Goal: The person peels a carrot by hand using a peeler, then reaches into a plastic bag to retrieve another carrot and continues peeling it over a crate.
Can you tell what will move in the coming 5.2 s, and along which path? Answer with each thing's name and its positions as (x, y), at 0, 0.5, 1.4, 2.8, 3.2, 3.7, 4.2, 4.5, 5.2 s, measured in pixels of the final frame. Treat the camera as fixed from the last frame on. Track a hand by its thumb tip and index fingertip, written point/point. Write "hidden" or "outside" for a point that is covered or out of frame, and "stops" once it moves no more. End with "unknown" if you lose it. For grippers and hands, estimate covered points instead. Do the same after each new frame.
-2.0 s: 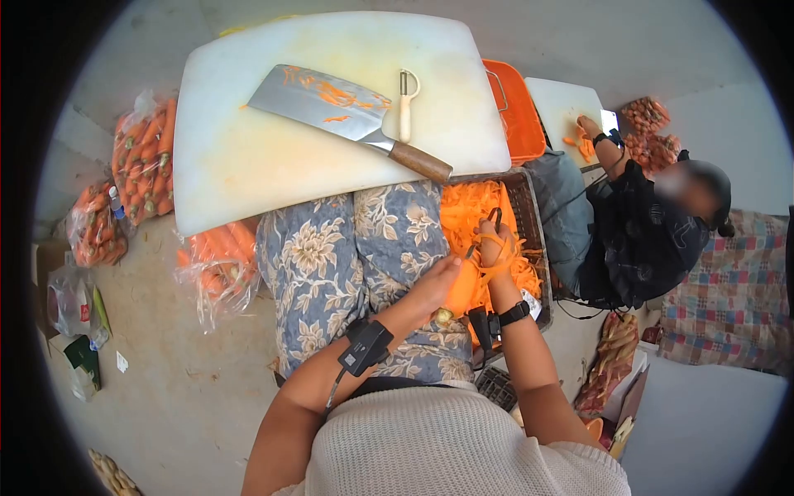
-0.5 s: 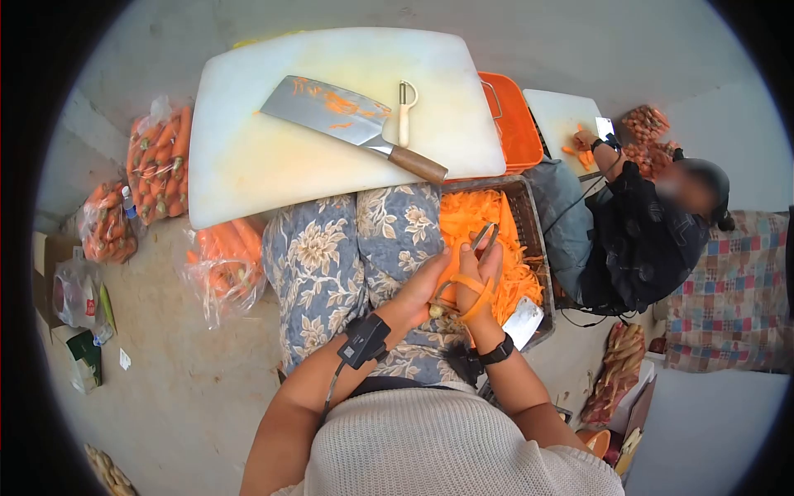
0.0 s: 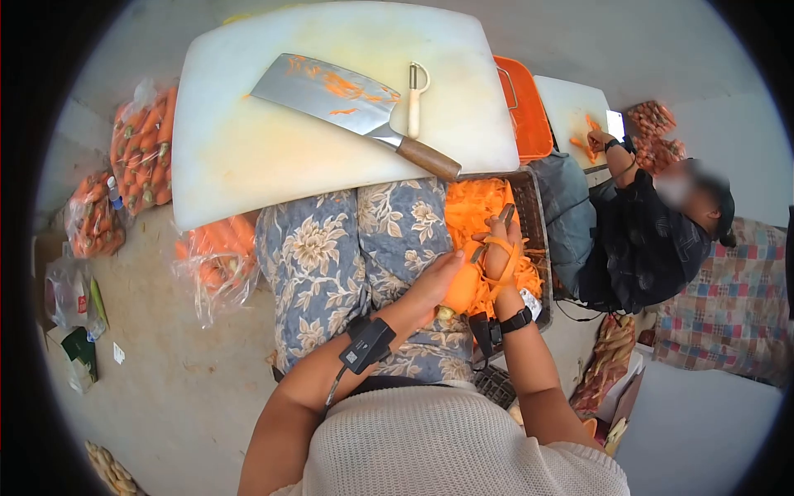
metal peeler: (494, 232) (488, 240) (487, 255) (510, 275) (484, 260) (488, 232) (496, 225) (500, 233) (487, 263)
left hand: (457, 252)/(467, 257) (462, 255)/(472, 265) (455, 252)/(472, 255) (451, 250)/(471, 261) (452, 252)/(472, 256) (456, 251)/(467, 259) (460, 256)/(469, 267) (466, 263)/(475, 273) (454, 257)/(469, 260)
right hand: (499, 217)/(494, 224) (494, 219)/(483, 227) (486, 244)/(487, 244) (513, 259)/(513, 257) (478, 251)/(491, 249) (487, 219)/(489, 226) (498, 209)/(496, 216) (499, 222)/(492, 227) (485, 259)/(495, 254)

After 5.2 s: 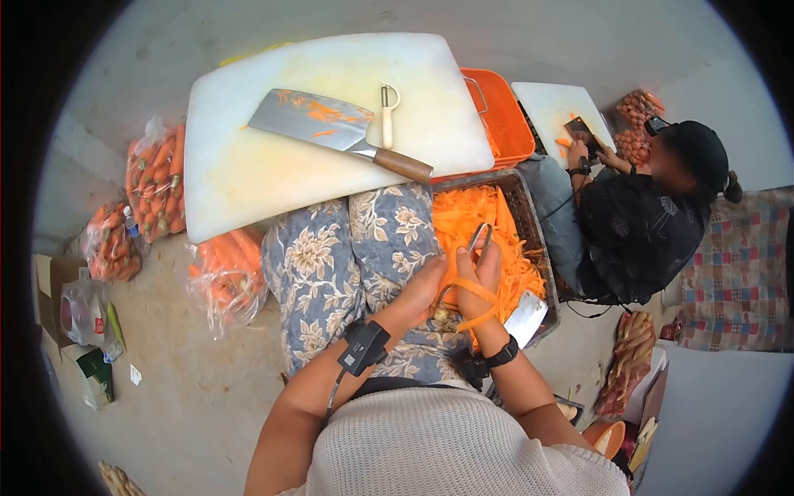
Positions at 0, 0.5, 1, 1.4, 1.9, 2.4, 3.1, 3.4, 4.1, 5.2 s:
thick orange carrot: (448, 280) (450, 284) (455, 286) (456, 290) (455, 276) (459, 277) (462, 289) (462, 288) (450, 270) (455, 279)
metal peeler: (469, 254) (474, 240) (479, 231) (496, 251) (494, 263) (482, 246) (480, 241) (488, 242) (486, 256) (504, 234)
left hand: (439, 254)/(456, 258) (444, 254)/(449, 255) (450, 257)/(457, 261) (453, 264)/(467, 278) (442, 259)/(458, 264) (454, 263)/(451, 256) (457, 271)/(460, 264) (460, 272)/(466, 267) (439, 253)/(460, 261) (449, 257)/(464, 270)
right hand: (466, 250)/(475, 246) (469, 232)/(475, 239) (479, 215)/(478, 223) (497, 237)/(489, 248) (498, 249)/(498, 245) (479, 237)/(481, 241) (483, 225)/(474, 236) (491, 228)/(486, 240) (490, 243)/(485, 243) (493, 224)/(497, 232)

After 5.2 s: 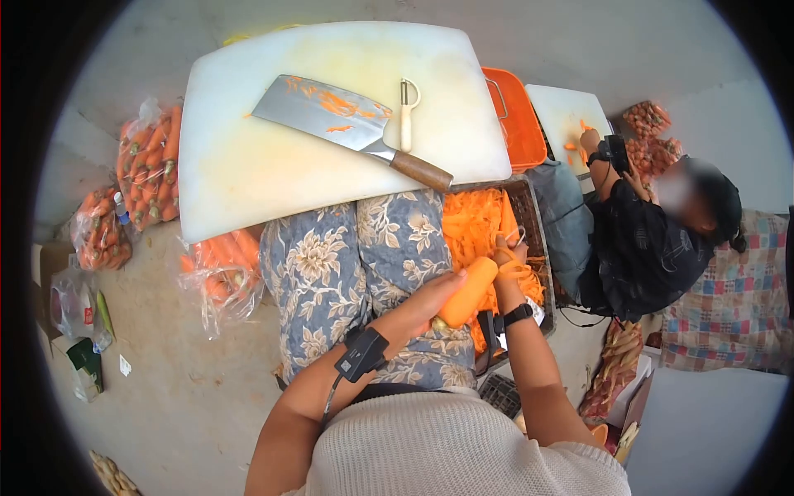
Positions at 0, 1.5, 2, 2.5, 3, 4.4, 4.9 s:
metal peeler: (512, 243) (499, 241) (496, 237) (503, 277) (485, 270) (490, 243) (497, 275)
left hand: (463, 270)/(475, 283) (461, 267)/(468, 275) (462, 268)/(467, 276) (450, 261)/(470, 283) (453, 266)/(470, 277) (459, 268)/(467, 275) (450, 263)/(467, 287)
right hand: (502, 232)/(505, 241) (502, 221)/(504, 236) (498, 221)/(497, 237) (505, 266)/(498, 272) (479, 260)/(489, 266) (494, 226)/(486, 237) (503, 259)/(494, 267)

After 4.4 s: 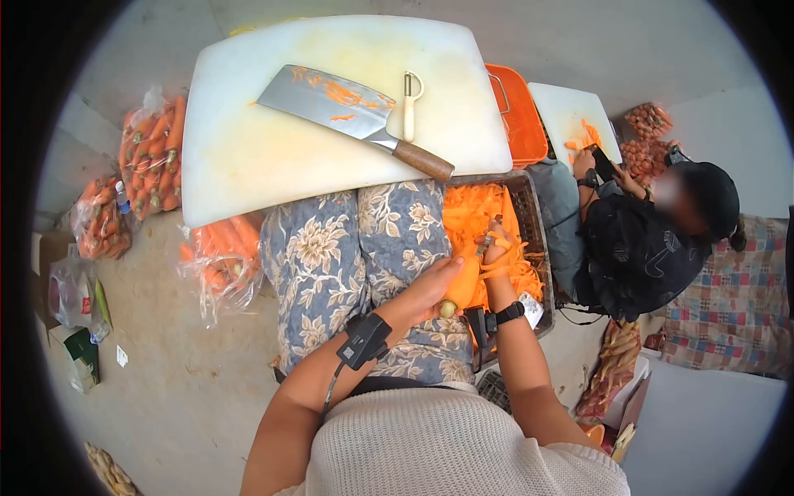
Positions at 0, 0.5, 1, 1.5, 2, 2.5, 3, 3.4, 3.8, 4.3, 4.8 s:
metal peeler: (490, 236) (496, 268) (484, 258) (493, 237) (491, 234) (511, 263) (494, 259) (481, 243) (489, 230) (501, 238) (491, 268)
left hand: (459, 258)/(467, 266) (450, 252)/(467, 277) (450, 253)/(468, 274) (452, 251)/(466, 273) (455, 254)/(467, 272) (446, 253)/(468, 273) (448, 254)/(468, 254) (453, 255)/(464, 249) (459, 259)/(463, 252) (466, 271)/(469, 261) (449, 254)/(470, 264)
right hand: (495, 219)/(486, 230) (502, 253)/(494, 261) (484, 240)/(494, 246) (503, 218)/(497, 229) (498, 215)/(491, 230) (517, 251)/(511, 257) (484, 245)/(499, 246) (478, 234)/(485, 232) (489, 218)/(492, 222) (502, 224)/(499, 231) (494, 256)/(493, 259)

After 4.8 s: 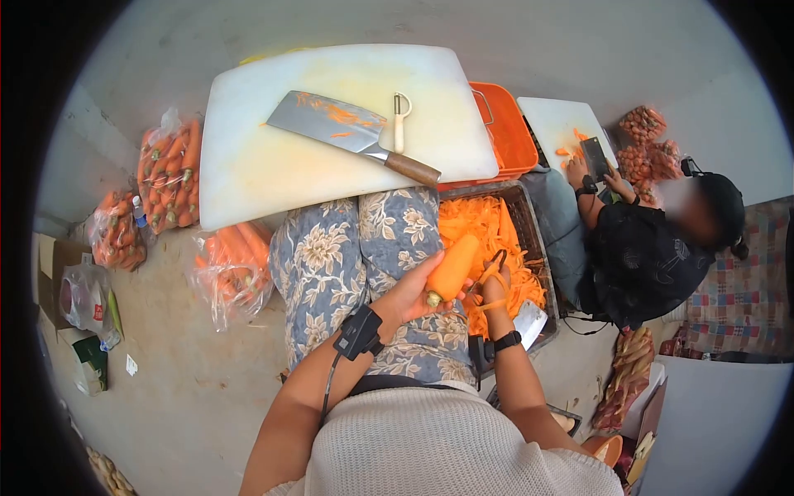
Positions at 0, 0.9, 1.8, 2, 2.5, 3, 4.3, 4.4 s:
thick orange carrot: (453, 269) (449, 268) (456, 275) (449, 270) (447, 267) (446, 272) (462, 281) (462, 283)
metal peeler: (488, 272) (475, 231) (490, 233) (484, 268) (481, 238) (480, 226) (491, 272) (498, 265)
left hand: (441, 252)/(463, 262) (442, 246)/(454, 243) (451, 259)/(460, 259) (437, 248)/(458, 258) (435, 246)/(456, 269) (442, 247)/(452, 255) (459, 298)/(469, 267) (463, 304)/(470, 267)
right hand: (489, 259)/(489, 263) (471, 220)/(479, 221) (493, 217)/(494, 226) (495, 239)/(496, 243) (477, 230)/(484, 226) (480, 213)/(483, 220) (480, 258)/(481, 264) (497, 251)/(494, 256)

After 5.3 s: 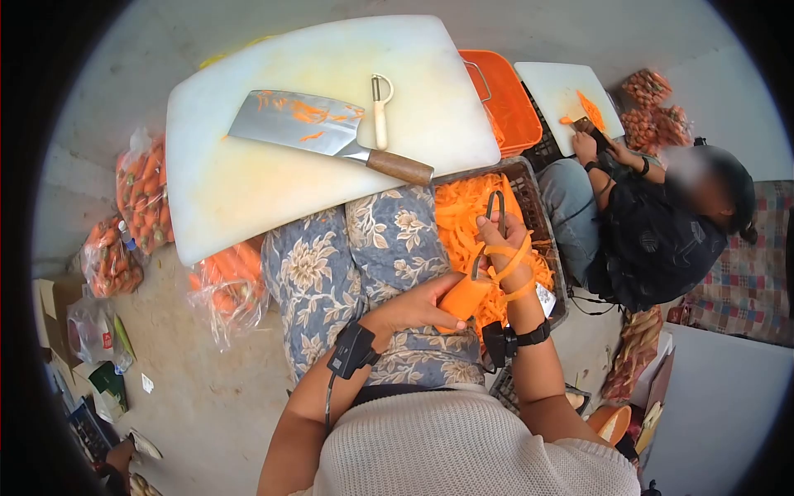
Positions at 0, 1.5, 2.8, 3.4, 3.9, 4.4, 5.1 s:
thick orange carrot: (463, 300) (450, 289) (477, 288) (525, 250) hidden hidden hidden
metal peeler: (489, 231) (506, 255) (483, 321) (516, 282) (488, 281) hidden hidden
left hand: (465, 327)/(477, 283) (458, 303)/(463, 266) (460, 303)/(466, 275) (453, 292)/(465, 281) (451, 300)/(461, 289) (254, 282)/(268, 266) (233, 293)/(230, 284)
right hand: (482, 217)/(488, 221) (503, 264)/(511, 251) (483, 293)/(475, 280) (540, 251)/(521, 252) (490, 263)/(493, 268) (467, 267)/(468, 268) (478, 264)/(472, 260)

